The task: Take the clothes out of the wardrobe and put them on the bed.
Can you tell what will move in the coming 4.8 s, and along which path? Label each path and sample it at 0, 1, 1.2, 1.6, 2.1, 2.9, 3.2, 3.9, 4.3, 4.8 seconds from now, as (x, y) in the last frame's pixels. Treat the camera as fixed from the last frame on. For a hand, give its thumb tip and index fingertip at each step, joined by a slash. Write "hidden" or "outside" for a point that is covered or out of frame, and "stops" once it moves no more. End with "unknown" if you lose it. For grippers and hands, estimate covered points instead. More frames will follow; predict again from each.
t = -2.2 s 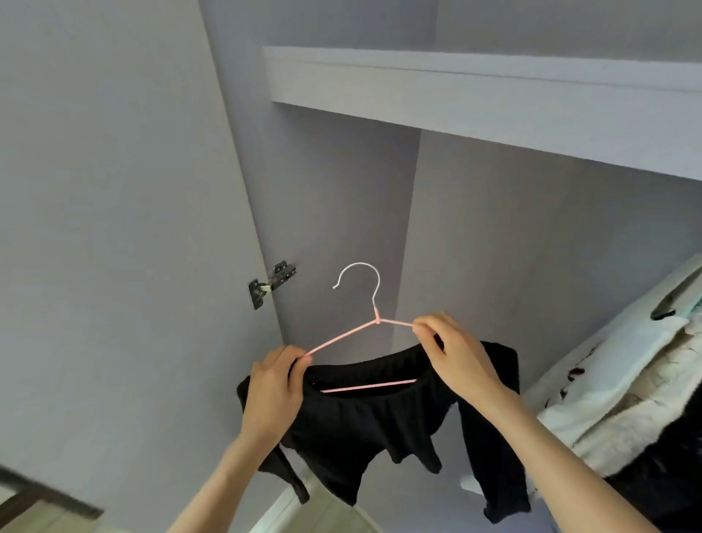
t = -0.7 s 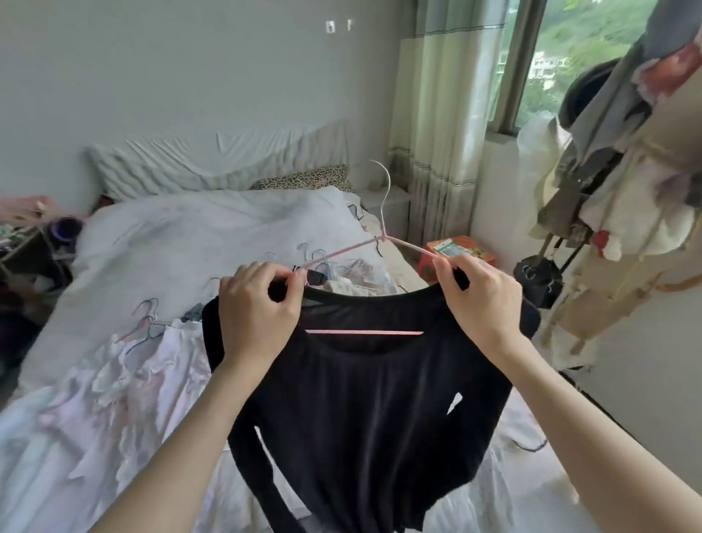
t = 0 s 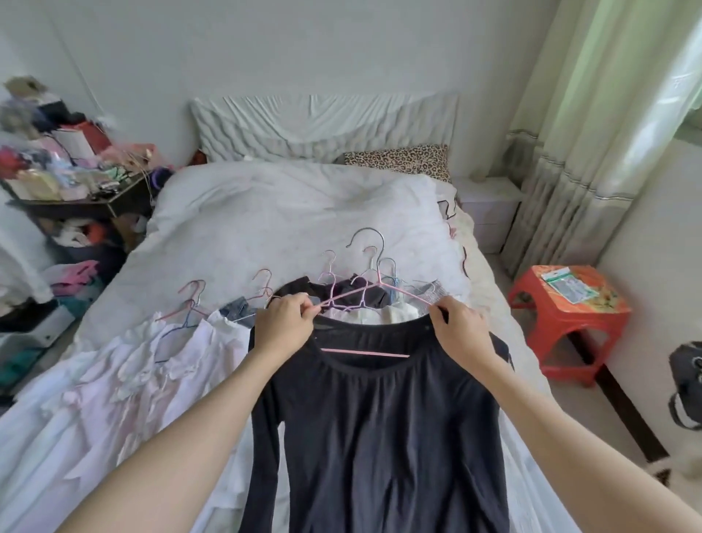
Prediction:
black long-sleeve top on pink hanger: (378, 462) (366, 469) (369, 483) (369, 483) (369, 483) (369, 483) hidden hidden hidden hidden
left hand: (314, 302)/(309, 312) (336, 315)/(332, 310) (346, 352)/(342, 339) (349, 466)/(344, 456) (381, 446)/(386, 419) outside unknown
right hand: (435, 304)/(435, 317) (401, 317)/(404, 316) (395, 346)/(401, 338) (395, 443)/(401, 440) (441, 467)/(457, 438) unknown

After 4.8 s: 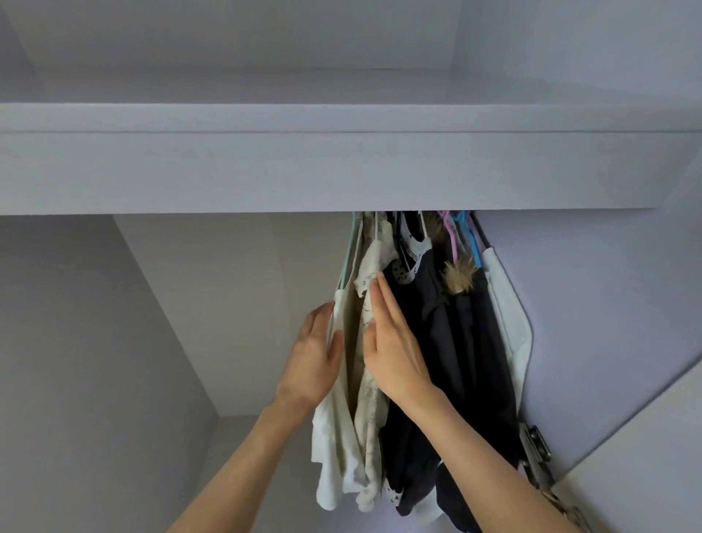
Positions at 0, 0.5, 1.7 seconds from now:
white lettered T-shirt on mint hanger: (340, 385) (327, 383) (348, 489)
left hand: (338, 330)/(331, 299) (309, 308)/(317, 295) (144, 417)/(132, 385)
right hand: (370, 318)/(372, 272) (391, 324)/(389, 275) (243, 363)/(227, 375)

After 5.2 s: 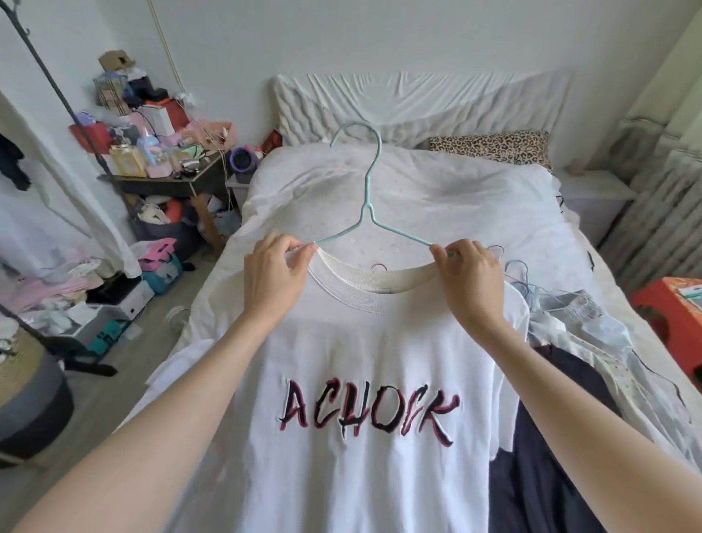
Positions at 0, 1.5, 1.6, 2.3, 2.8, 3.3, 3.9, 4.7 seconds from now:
white lettered T-shirt on mint hanger: (362, 451) (382, 452) stops
left hand: (311, 245)/(300, 253) (353, 448)/(362, 419) (352, 476)/(361, 447) outside unknown
right hand: (438, 242)/(447, 255) (397, 465)/(403, 440) (408, 481)/(419, 453) unknown

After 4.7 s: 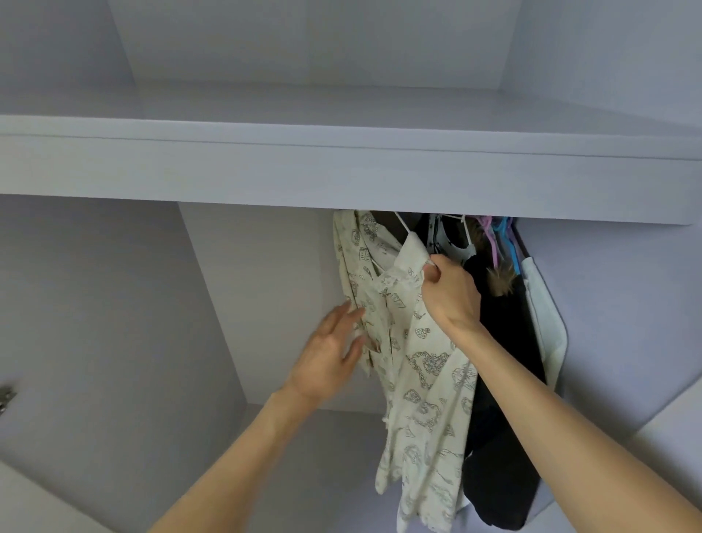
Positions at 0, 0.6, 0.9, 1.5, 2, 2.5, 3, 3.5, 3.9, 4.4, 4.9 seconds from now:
cream patterned shirt on white hanger: (417, 363) (334, 390) (293, 436) (211, 456) outside hidden hidden hidden hidden hidden hidden
left hand: (362, 335)/(361, 304) (234, 303)/(234, 296) (188, 323)/(193, 329) (71, 340)/(68, 355) outside unknown
right hand: (436, 263)/(429, 276) (369, 310)/(376, 321) (340, 320)/(333, 326) (216, 332)/(204, 335) (75, 410)/(121, 408) unknown

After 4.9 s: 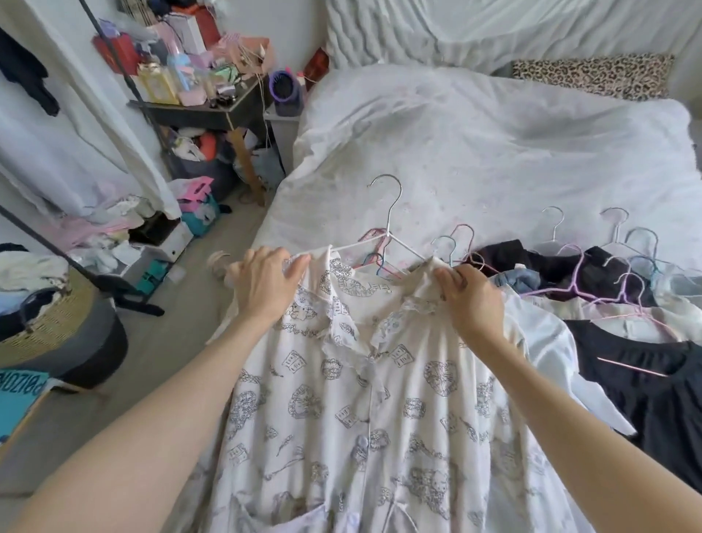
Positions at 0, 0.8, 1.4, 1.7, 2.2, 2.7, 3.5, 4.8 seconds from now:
left hand: (303, 251)/(286, 255) (366, 364)/(367, 340) (364, 440)/(378, 408) outside/(480, 492) unknown
right hand: (443, 267)/(456, 291) (398, 356)/(404, 338) (420, 469)/(431, 437) outside unknown

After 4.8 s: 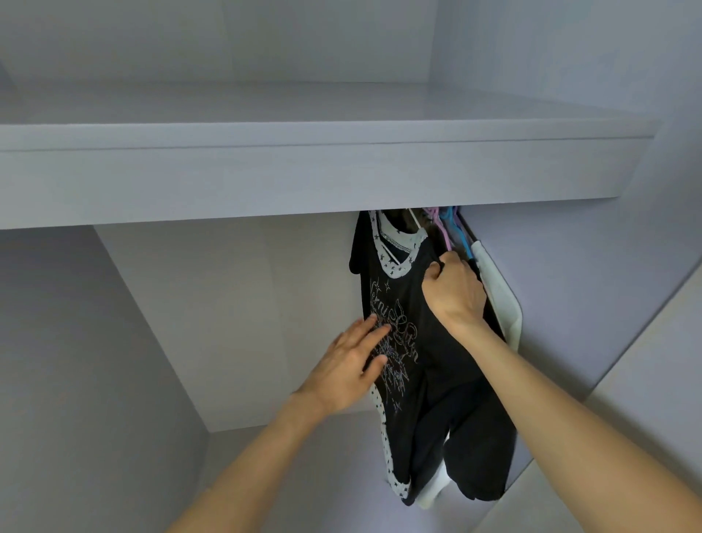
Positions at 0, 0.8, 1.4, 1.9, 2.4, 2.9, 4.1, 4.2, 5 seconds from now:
black printed T-shirt with star collar on hanger: (406, 341) (324, 437) (230, 500) outside outside hidden hidden hidden hidden
left hand: (385, 354)/(389, 318) (254, 314)/(254, 321) (152, 384)/(142, 396) (14, 444)/(20, 449) outside unknown
right hand: (438, 260)/(442, 257) (407, 310)/(407, 316) (336, 325)/(329, 323) (232, 350)/(236, 356) (124, 464)/(124, 444) unknown

